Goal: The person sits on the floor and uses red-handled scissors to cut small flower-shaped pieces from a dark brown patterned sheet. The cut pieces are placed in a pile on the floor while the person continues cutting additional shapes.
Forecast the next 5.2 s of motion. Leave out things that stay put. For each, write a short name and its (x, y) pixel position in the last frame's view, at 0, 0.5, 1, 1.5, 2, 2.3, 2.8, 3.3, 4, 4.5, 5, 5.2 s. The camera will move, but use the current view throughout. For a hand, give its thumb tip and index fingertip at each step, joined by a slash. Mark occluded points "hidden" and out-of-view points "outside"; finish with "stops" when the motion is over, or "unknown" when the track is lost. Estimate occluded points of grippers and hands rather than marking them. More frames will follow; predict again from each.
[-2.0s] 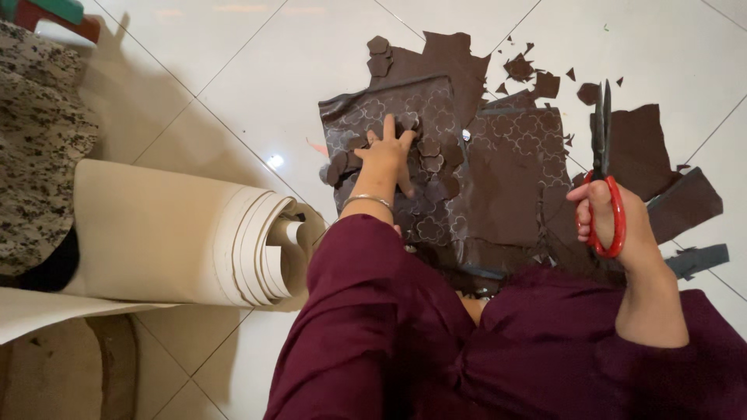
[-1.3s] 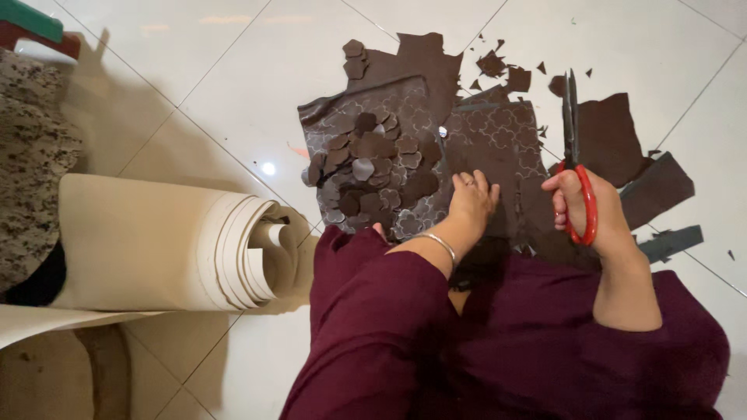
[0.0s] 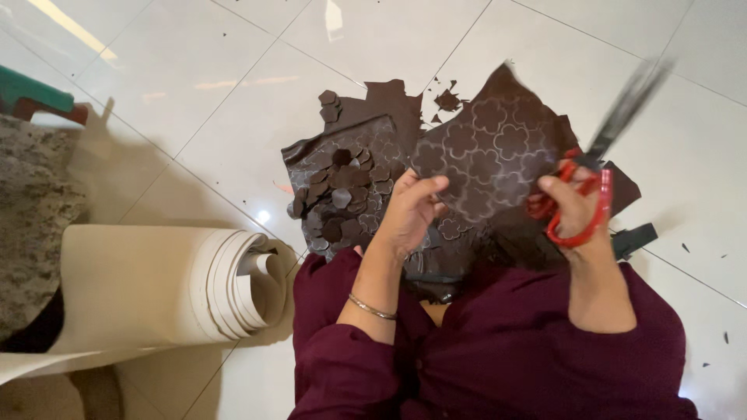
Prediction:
red-handled scissors: (587, 163) (613, 162) (569, 160) (602, 169) (519, 186) (468, 205) stops
brown flower-patterned sheet: (496, 152) (498, 198) (471, 150) (488, 174) (406, 94) (400, 92) (415, 119) (415, 122) (409, 123) stops
left hand: (445, 174)/(444, 166) (481, 221)/(489, 212) (466, 183)/(468, 167) (459, 188)/(465, 187) (396, 141)/(398, 128) (398, 149)/(396, 137) (416, 160)/(418, 150) (421, 168)/(422, 155) (429, 180)/(424, 153) (427, 180)/(425, 153) (428, 179)/(423, 152) (433, 182)/(429, 156)
right hand: (546, 181)/(553, 175) (565, 183)/(571, 171) (524, 185)/(541, 170) (563, 181)/(582, 162) (504, 193)/(495, 196) (461, 222)/(454, 219) (461, 227)/(451, 228) (472, 225)/(453, 233) (484, 226)/(468, 241) stops

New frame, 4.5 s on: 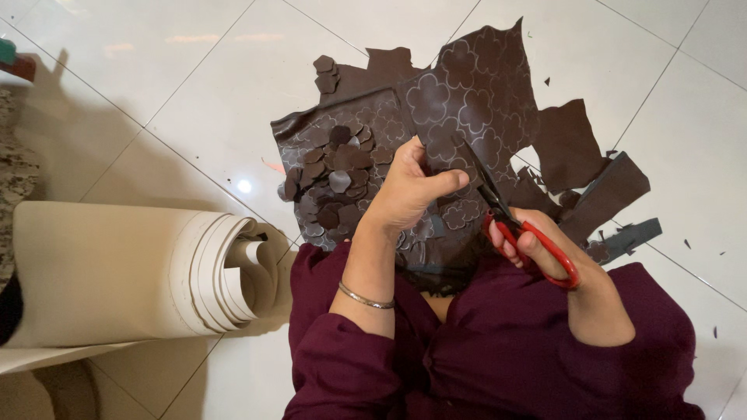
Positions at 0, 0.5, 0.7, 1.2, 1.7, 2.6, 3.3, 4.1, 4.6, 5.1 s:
brown flower-patterned sheet: (472, 111) (467, 111) (473, 114) (472, 104) (477, 107) (497, 121) (513, 119) (481, 121) (502, 117) (488, 122)
left hand: (462, 178)/(461, 146) (465, 176)/(459, 145) (471, 181)/(467, 149) (474, 179)/(466, 143) (480, 182)/(473, 153) (483, 191)/(476, 153) (486, 198)/(481, 154) (468, 156)/(464, 136) (469, 162)/(466, 142) (482, 151)/(429, 101)
right hand: (534, 236)/(505, 246) (535, 235)/(504, 247) (537, 236)/(500, 247) (535, 233)/(499, 243) (531, 234)/(497, 241) (531, 236)/(488, 239) (522, 235)/(493, 236) (492, 237)/(485, 227) (516, 237)/(493, 238) (528, 230)/(499, 233)

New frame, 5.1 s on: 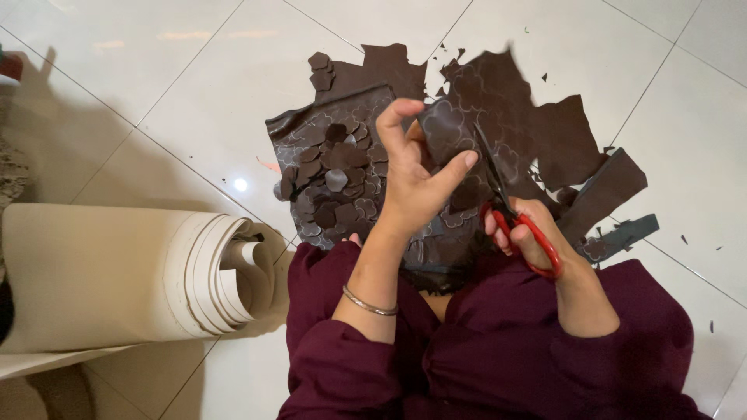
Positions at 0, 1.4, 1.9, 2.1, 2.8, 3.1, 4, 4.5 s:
red-handled scissors: (503, 203) (506, 218) (505, 216) (507, 217) (505, 219) (503, 220) (496, 212) (494, 210)
left hand: (476, 153)/(420, 102) (473, 176)/(386, 66) (476, 175)/(388, 69) (481, 178)/(396, 70) (485, 179)/(399, 73) (478, 180)/(400, 83) (458, 145)/(470, 153) (456, 145)/(470, 157)
right hand: (524, 232)/(495, 233) (536, 244)/(501, 247) (535, 240)/(499, 247) (538, 239)/(492, 246) (530, 238)/(494, 248) (531, 239)/(489, 248) (503, 236)/(479, 236) (511, 237)/(479, 238)

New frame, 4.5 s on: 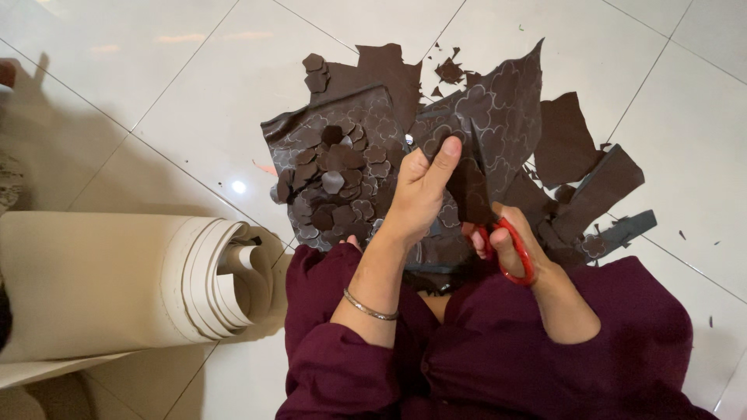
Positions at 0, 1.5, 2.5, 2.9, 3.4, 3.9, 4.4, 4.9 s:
brown flower-patterned sheet: (483, 128) (494, 145) (493, 146) (503, 152) (504, 153) (506, 156) (507, 164) (519, 168)
left hand: (450, 147)/(464, 158) (468, 158)/(452, 96) (472, 164)/(458, 95) (477, 174)/(467, 105) (474, 175)/(467, 107) (471, 179)/(466, 107) (473, 190)/(460, 111) (480, 190)/(461, 99)
right hand: (507, 238)/(476, 238) (523, 233)/(496, 240) (522, 238)/(501, 240) (515, 236)/(492, 235) (522, 235)/(502, 240) (519, 230)/(507, 238) (528, 231)/(504, 246) (524, 218)/(498, 239)

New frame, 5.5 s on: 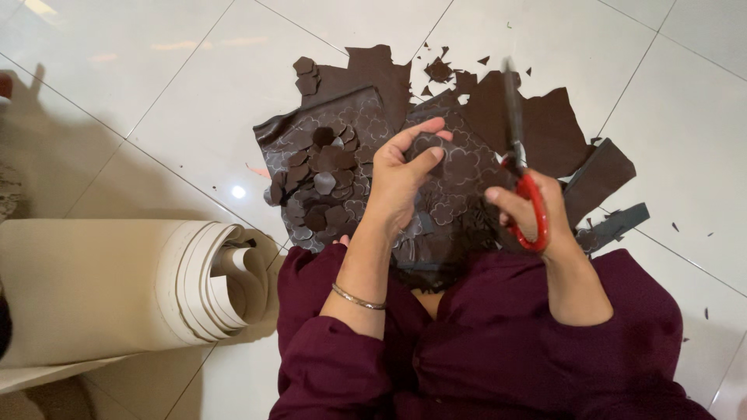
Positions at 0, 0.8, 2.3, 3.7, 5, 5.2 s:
red-handled scissors: (519, 166) (554, 155) (567, 155) (470, 198) stops
brown flower-patterned strip: (449, 181) (472, 167) (492, 190) (412, 110) (480, 120) (483, 117)
left hand: (440, 150)/(441, 120) (456, 173)/(469, 164) (473, 198)/(472, 201) (376, 117)/(384, 87) (445, 153)/(424, 99) (444, 155)/(427, 100)
right hand: (491, 190)/(502, 190) (524, 164)/(519, 174) (528, 164)/(523, 170) (476, 210)/(454, 218) (486, 230)/(454, 226) (486, 230)/(456, 225)

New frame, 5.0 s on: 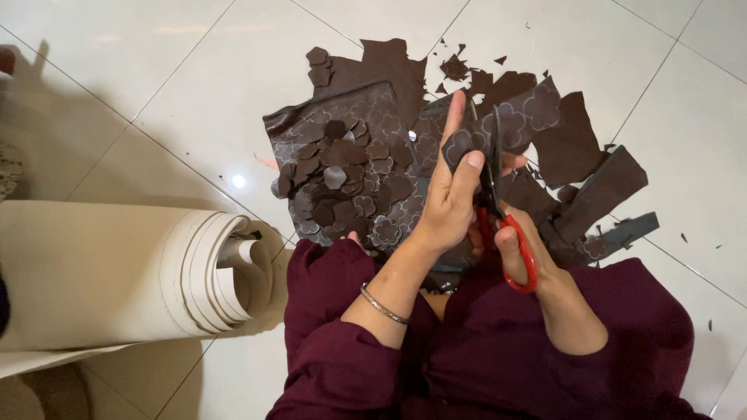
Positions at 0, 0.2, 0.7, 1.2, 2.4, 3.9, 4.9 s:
red-handled scissors: (491, 201) (492, 200) (495, 199) (497, 196) (513, 200) (514, 197) (535, 185)
brown flower-patterned strip: (514, 121) (517, 118) (524, 115) (526, 114) (544, 119) (559, 138) hidden
left hand: (474, 154)/(454, 97) (474, 156)/(456, 98) (475, 156)/(459, 98) (476, 152)/(462, 95) (477, 152)/(476, 96) (484, 158)/(480, 101) (466, 141)/(473, 129)
right hand: (515, 236)/(474, 229) (515, 236)/(476, 229) (516, 238)/(481, 230) (521, 236)/(487, 233) (538, 233)/(507, 236) (550, 230)/(506, 235) (547, 216)/(500, 210)

